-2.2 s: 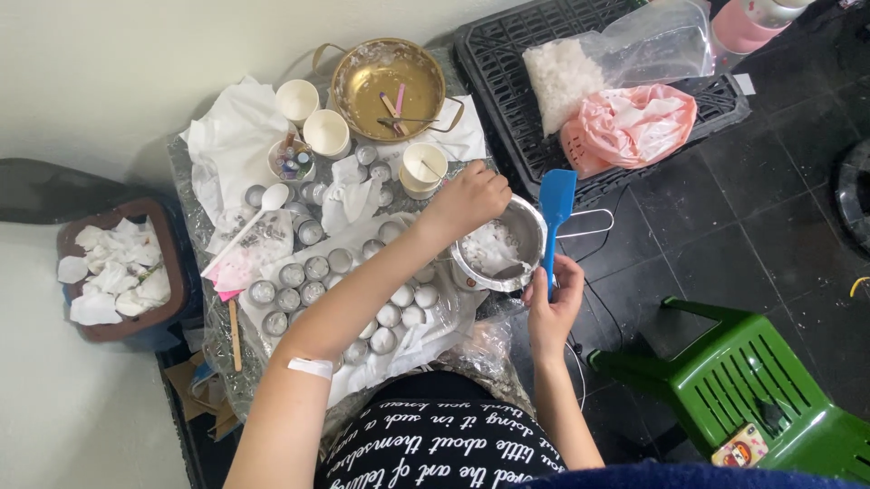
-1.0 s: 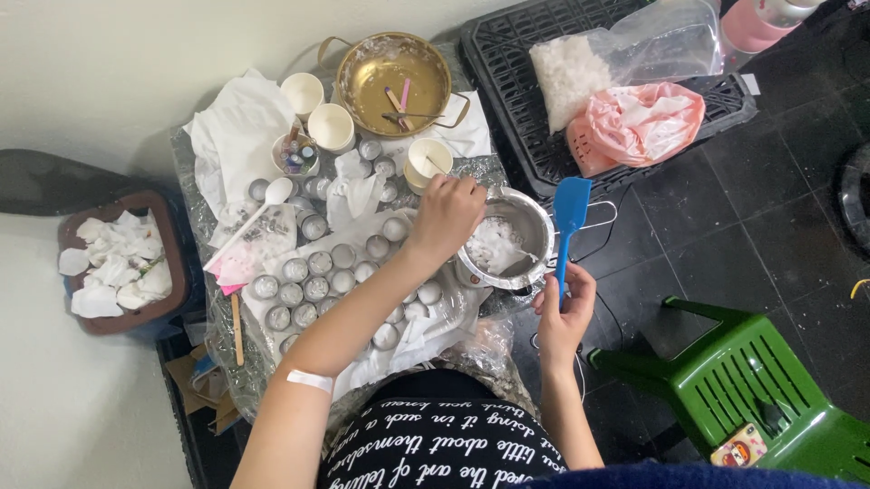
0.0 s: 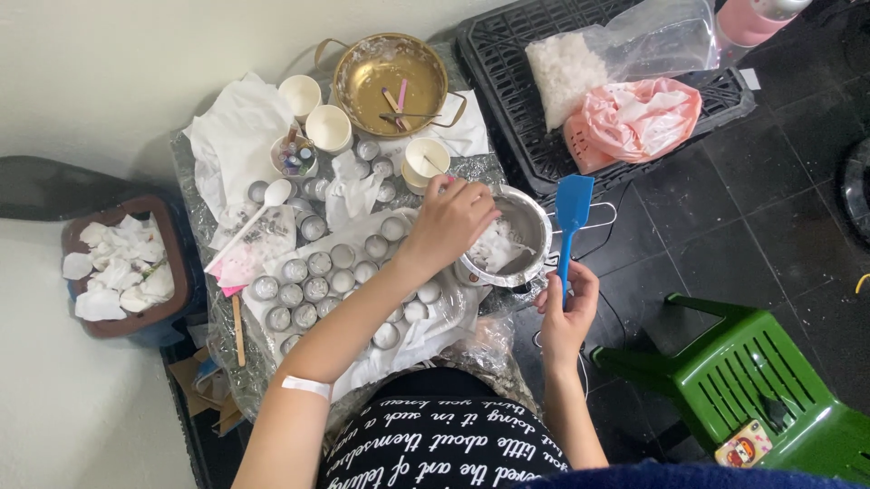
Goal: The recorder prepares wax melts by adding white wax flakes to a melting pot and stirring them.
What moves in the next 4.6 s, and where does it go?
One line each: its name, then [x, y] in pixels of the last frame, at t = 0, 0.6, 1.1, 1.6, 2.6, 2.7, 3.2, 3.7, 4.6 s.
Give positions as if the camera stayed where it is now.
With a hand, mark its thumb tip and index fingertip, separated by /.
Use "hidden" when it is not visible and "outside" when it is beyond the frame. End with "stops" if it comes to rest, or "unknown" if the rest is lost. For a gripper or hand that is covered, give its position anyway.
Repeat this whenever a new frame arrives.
left hand: [493, 213]/[486, 205] [491, 219]/[493, 202] [480, 195]/[496, 186] [471, 197]/[471, 191] [487, 197]/[485, 195] [483, 200]/[483, 201] [486, 200]/[492, 193] [499, 202]/[493, 208] [446, 221]/[454, 210]

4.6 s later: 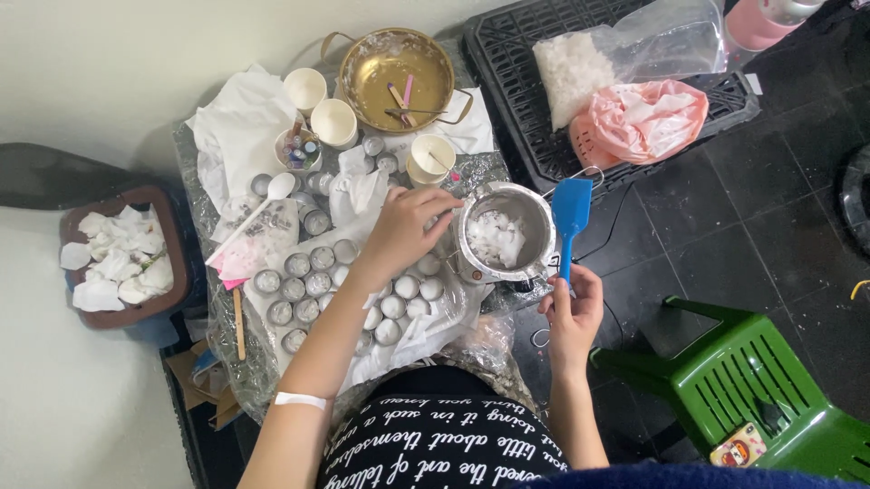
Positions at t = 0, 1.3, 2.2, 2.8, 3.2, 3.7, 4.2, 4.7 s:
blue silicone spatula: [568, 231] [605, 229] [560, 265] [531, 253] [535, 254] [546, 252] [549, 258] [547, 241]
left hand: [449, 217]/[458, 207] [494, 305]/[505, 289] [444, 261]/[435, 231] [454, 284]/[445, 251] [459, 284]/[449, 257] [464, 285]/[450, 259] stops
right hand: [561, 280]/[569, 267] [589, 279]/[601, 266] [593, 298]/[601, 263] [568, 254]/[578, 248] [581, 254]/[590, 248] [591, 249]/[599, 243] [590, 256]/[600, 249] [557, 261]/[554, 248]

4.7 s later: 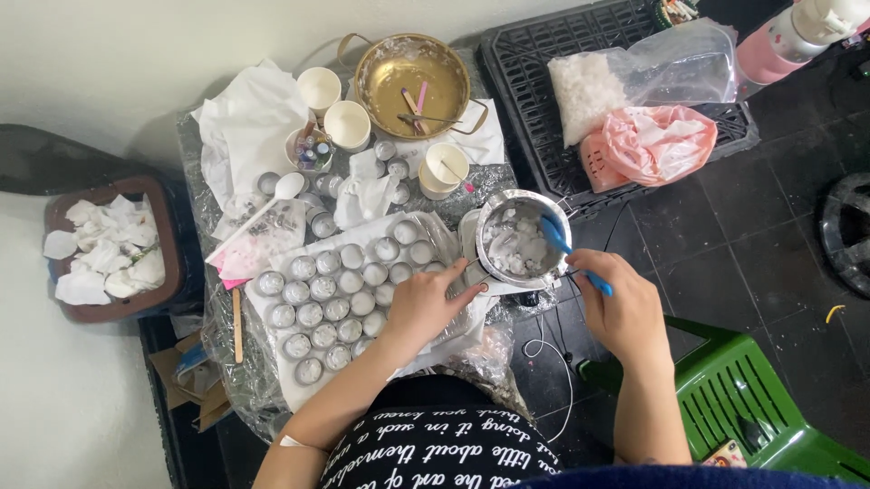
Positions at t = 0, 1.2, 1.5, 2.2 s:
blue silicone spatula: [571, 251] [557, 256] [552, 252] [565, 236]
right hand: [578, 272]/[579, 259] [579, 254]/[594, 254] [575, 247]/[584, 245] [590, 238]/[605, 237]

